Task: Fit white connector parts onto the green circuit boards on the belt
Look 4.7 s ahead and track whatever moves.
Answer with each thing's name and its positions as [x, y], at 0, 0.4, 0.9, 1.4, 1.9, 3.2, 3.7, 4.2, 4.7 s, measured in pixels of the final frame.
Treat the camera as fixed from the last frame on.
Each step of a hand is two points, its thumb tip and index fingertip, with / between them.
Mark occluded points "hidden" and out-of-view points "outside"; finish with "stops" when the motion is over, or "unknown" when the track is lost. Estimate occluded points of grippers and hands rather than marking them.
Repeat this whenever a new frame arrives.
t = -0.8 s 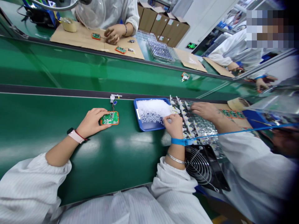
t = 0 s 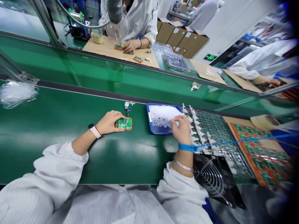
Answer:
green circuit board in orange case: [124, 124] [124, 126] [123, 125] [129, 124] [128, 123] [126, 125] [119, 79] [112, 79] [104, 80]
green circuit board in orange case: [119, 47] [119, 47] [119, 47] [119, 47] [119, 47] [119, 47] [119, 47] [119, 47] [131, 105]
left hand: [124, 131]/[126, 118] [128, 122]/[129, 122] [125, 121]/[126, 124] [126, 122]/[127, 117] [125, 123]/[128, 117] [127, 135]/[129, 119] [107, 77]/[116, 80] [112, 87]/[105, 74] [132, 111]/[134, 99]
right hand: [169, 121]/[169, 123] [129, 121]/[129, 123] [129, 122]/[129, 125] [174, 121]/[174, 123] [173, 124]/[174, 128] [139, 119]/[137, 121] [177, 124]/[176, 126] [175, 126]/[173, 128] [175, 126]/[173, 129]

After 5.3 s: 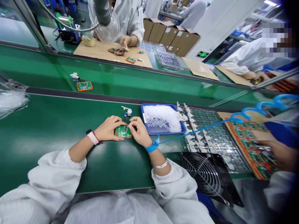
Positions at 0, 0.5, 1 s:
left hand: [125, 137]/[128, 125] [126, 127]/[126, 129] [126, 127]/[126, 129]

